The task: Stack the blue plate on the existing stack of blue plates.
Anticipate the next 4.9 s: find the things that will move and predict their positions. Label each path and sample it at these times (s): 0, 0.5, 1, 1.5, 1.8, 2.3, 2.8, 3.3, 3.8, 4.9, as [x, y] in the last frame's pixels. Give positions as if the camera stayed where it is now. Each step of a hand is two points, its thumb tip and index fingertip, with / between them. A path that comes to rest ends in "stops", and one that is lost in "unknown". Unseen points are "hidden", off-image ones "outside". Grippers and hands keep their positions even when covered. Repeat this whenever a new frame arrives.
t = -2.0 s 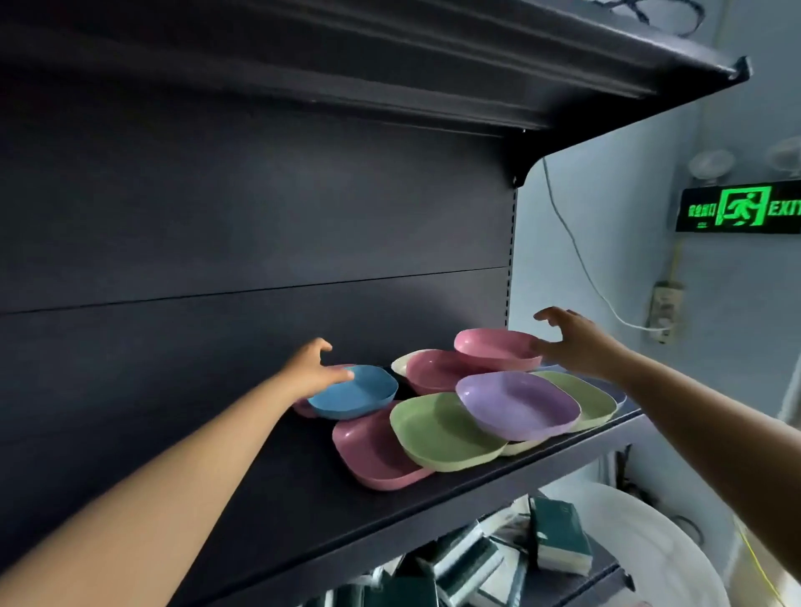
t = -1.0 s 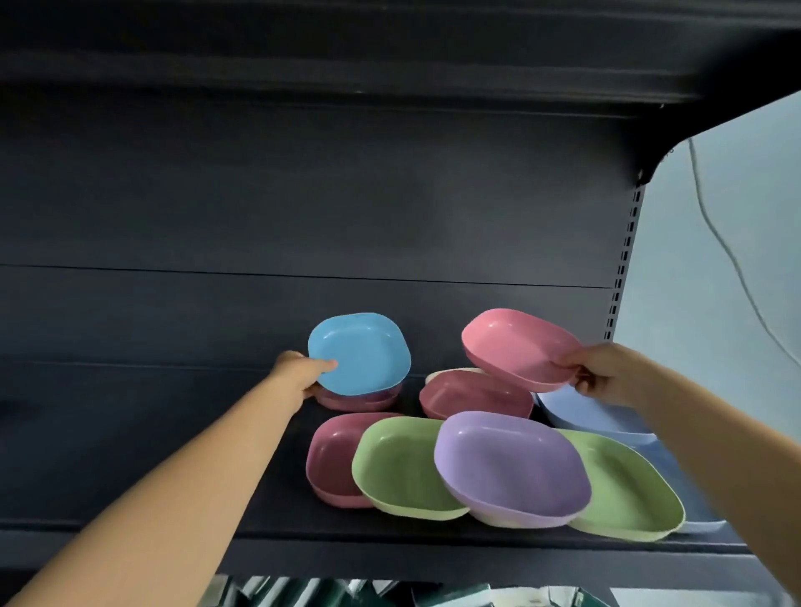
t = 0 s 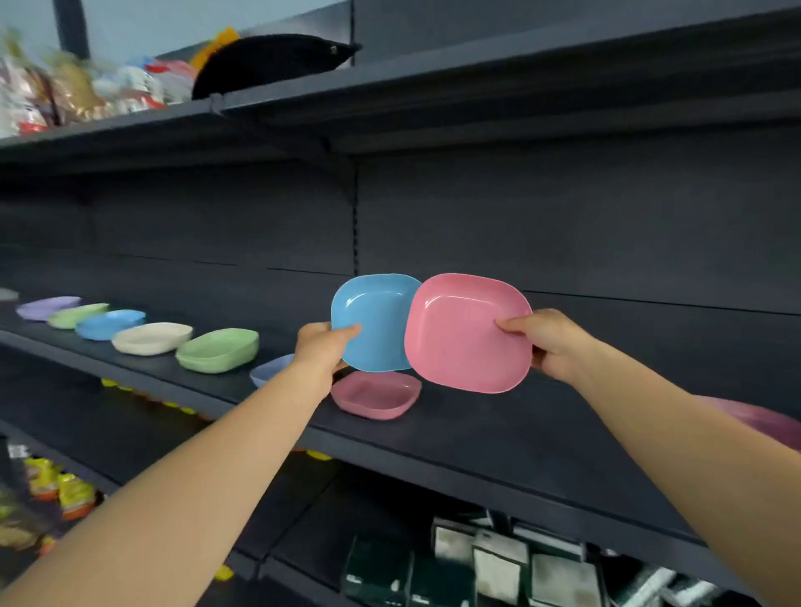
blue plate: [378, 323] [270, 334] [290, 335] [321, 330] [305, 330] [189, 319] [72, 314] [81, 307] [112, 315] [128, 326]
pink plate: [468, 333] [375, 345] [385, 389] [364, 383] stops
left hand: [360, 326]/[356, 325] [247, 341]/[244, 338] [273, 341]/[271, 337] [303, 330]/[303, 328] [290, 326]/[288, 328] [175, 313]/[172, 313] [54, 307]/[58, 307] [66, 302]/[63, 300] [99, 311]/[103, 311] [109, 324]/[124, 308]
right hand: [496, 325]/[498, 324] [397, 342]/[408, 339] [407, 393]/[414, 385] [379, 354]/[398, 350] [317, 318]/[327, 315] [206, 309]/[211, 301] [94, 302]/[99, 295] [95, 304]/[107, 293] [119, 313]/[127, 302] [130, 331]/[150, 311]

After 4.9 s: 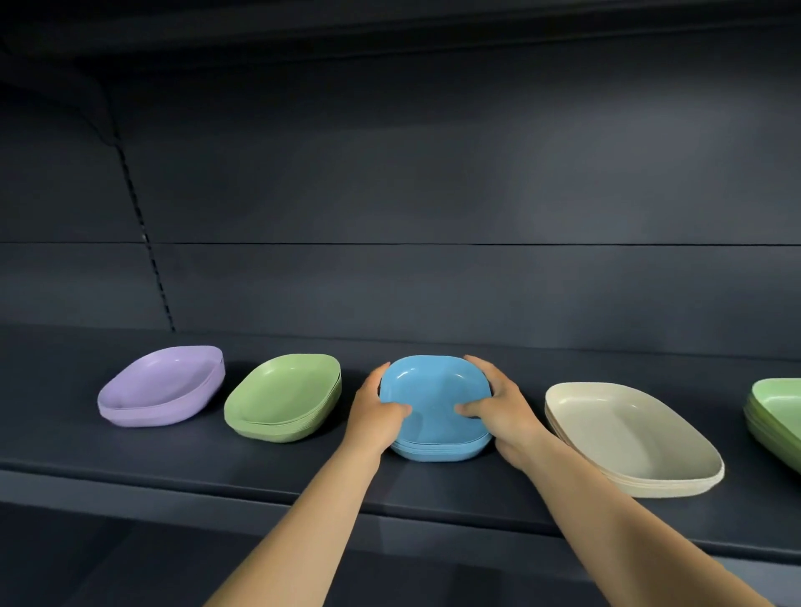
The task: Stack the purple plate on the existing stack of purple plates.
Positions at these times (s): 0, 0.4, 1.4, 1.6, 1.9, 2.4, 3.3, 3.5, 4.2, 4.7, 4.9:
left hand: [405, 407]/[395, 361] [441, 362]/[432, 324] outside outside outside outside outside outside outside outside outside
right hand: [460, 412]/[460, 360] [509, 363]/[510, 318] outside outside unknown

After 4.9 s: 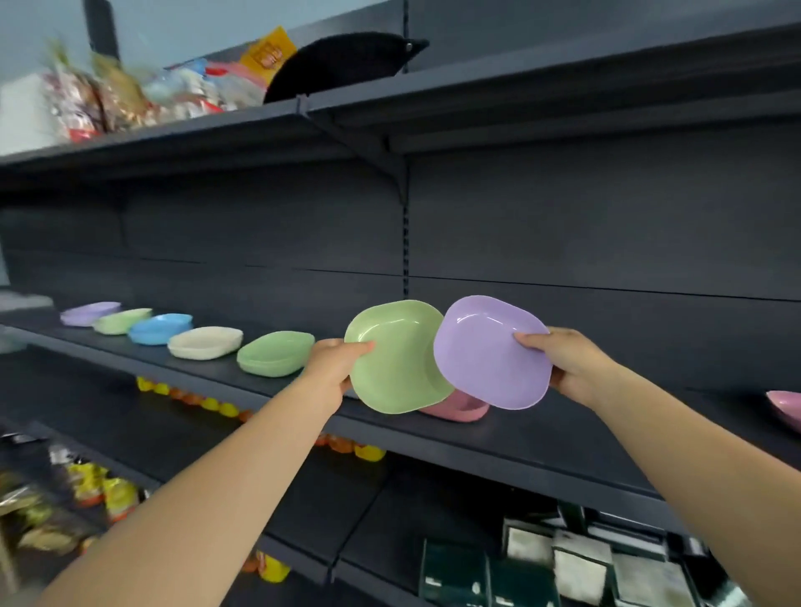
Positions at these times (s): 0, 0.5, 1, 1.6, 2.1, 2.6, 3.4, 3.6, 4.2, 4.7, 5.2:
green plate: [399, 357] [273, 328] [268, 329] [274, 347] [279, 349] [248, 326] [127, 295] [104, 293] [125, 316] [133, 321] [133, 321]
purple plate: [492, 352] [362, 320] [328, 312] [327, 319] [315, 318] [274, 311] [165, 287] [153, 275] [140, 283] [90, 288] [77, 300]
left hand: [375, 347]/[368, 345] [262, 318]/[254, 318] [262, 325]/[253, 325] [274, 343]/[262, 338] [275, 341]/[270, 339] [243, 317]/[240, 318] [130, 285]/[120, 288] [109, 284]/[92, 286] [126, 307]/[116, 307] [104, 278]/[113, 278] [92, 297]/[106, 293]
right hand: [515, 337]/[511, 334] [378, 304]/[384, 303] [340, 300]/[346, 302] [344, 309]/[352, 311] [335, 308]/[344, 310] [298, 302]/[306, 304] [193, 281]/[198, 282] [178, 271]/[187, 272] [166, 278]/[175, 279] [131, 286]/[134, 287] [112, 302]/[109, 302]

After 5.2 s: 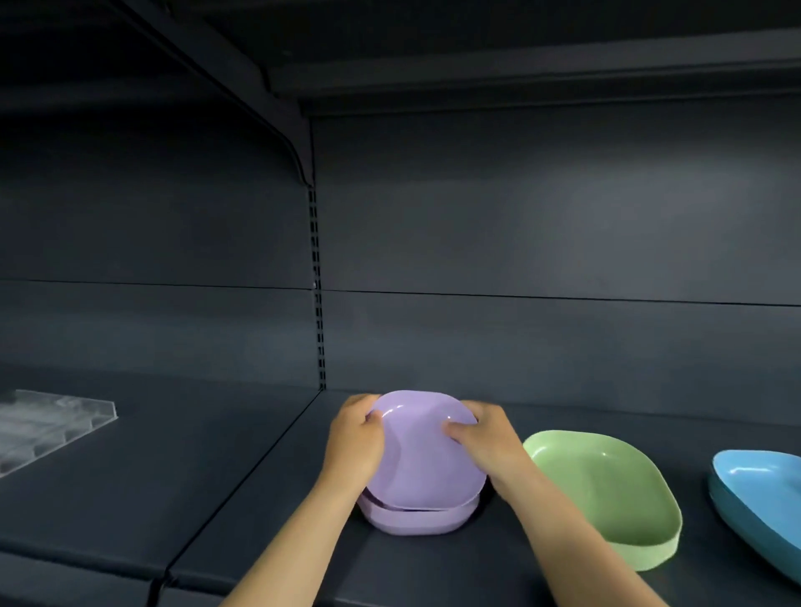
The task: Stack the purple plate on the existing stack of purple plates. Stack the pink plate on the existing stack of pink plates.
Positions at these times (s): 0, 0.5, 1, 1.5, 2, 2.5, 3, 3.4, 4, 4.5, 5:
purple plate: [423, 451] [415, 465] [415, 468] [448, 483] [448, 483] hidden hidden hidden hidden hidden hidden
left hand: [368, 416]/[389, 397] [377, 458]/[398, 423] [386, 460]/[394, 413] [549, 406]/[534, 347] outside outside outside outside unknown
right hand: [453, 428]/[435, 425] [442, 452]/[424, 433] [439, 453]/[433, 409] [681, 414]/[667, 362] outside outside outside outside unknown

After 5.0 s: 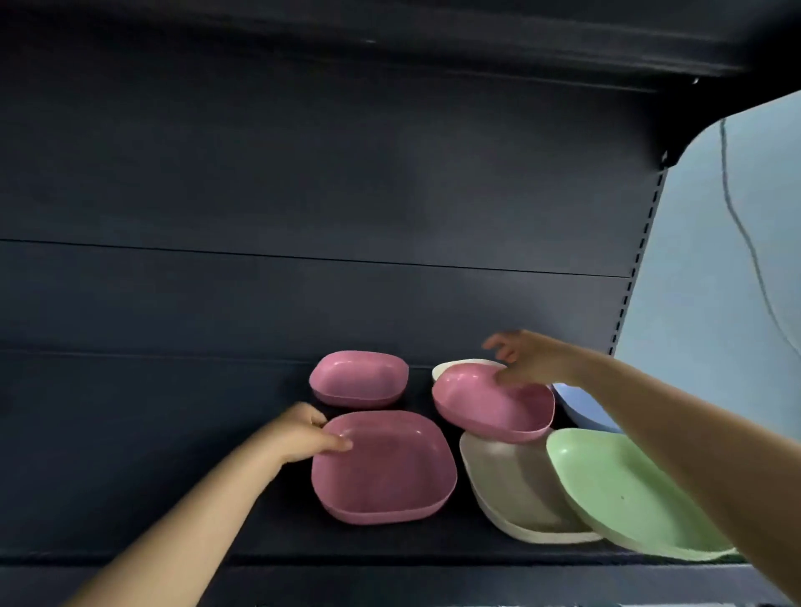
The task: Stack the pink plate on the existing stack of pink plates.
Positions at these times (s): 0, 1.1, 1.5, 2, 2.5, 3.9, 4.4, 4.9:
pink plate: [383, 466] [285, 385] outside outside outside outside outside outside
pink plate: [492, 402] [410, 328] [149, 319] outside outside outside hidden hidden
left hand: [353, 445]/[329, 447] [239, 377]/[234, 380] outside outside outside outside outside outside
right hand: [492, 384]/[482, 350] [425, 313]/[424, 322] [186, 306]/[190, 303] outside outside outside outside outside

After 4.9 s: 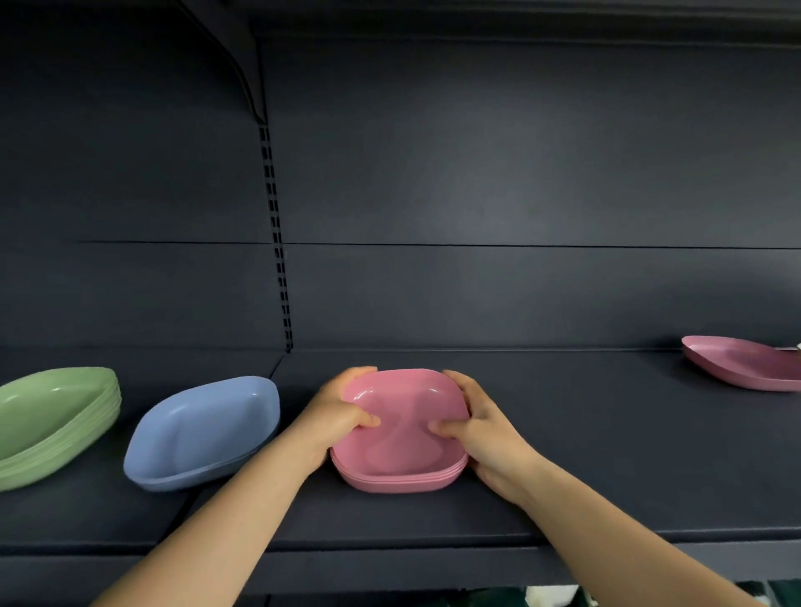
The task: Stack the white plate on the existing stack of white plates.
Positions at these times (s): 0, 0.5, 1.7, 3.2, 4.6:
pink plate: [400, 424] [440, 441] [440, 441] [440, 441] hidden
light green plate: outside outside outside outside [23, 329]
left hand: [376, 420]/[380, 366] [507, 372]/[486, 323] outside outside outside
right hand: [429, 429]/[432, 377] [613, 385]/[598, 327] outside outside [3, 307]/[19, 299]

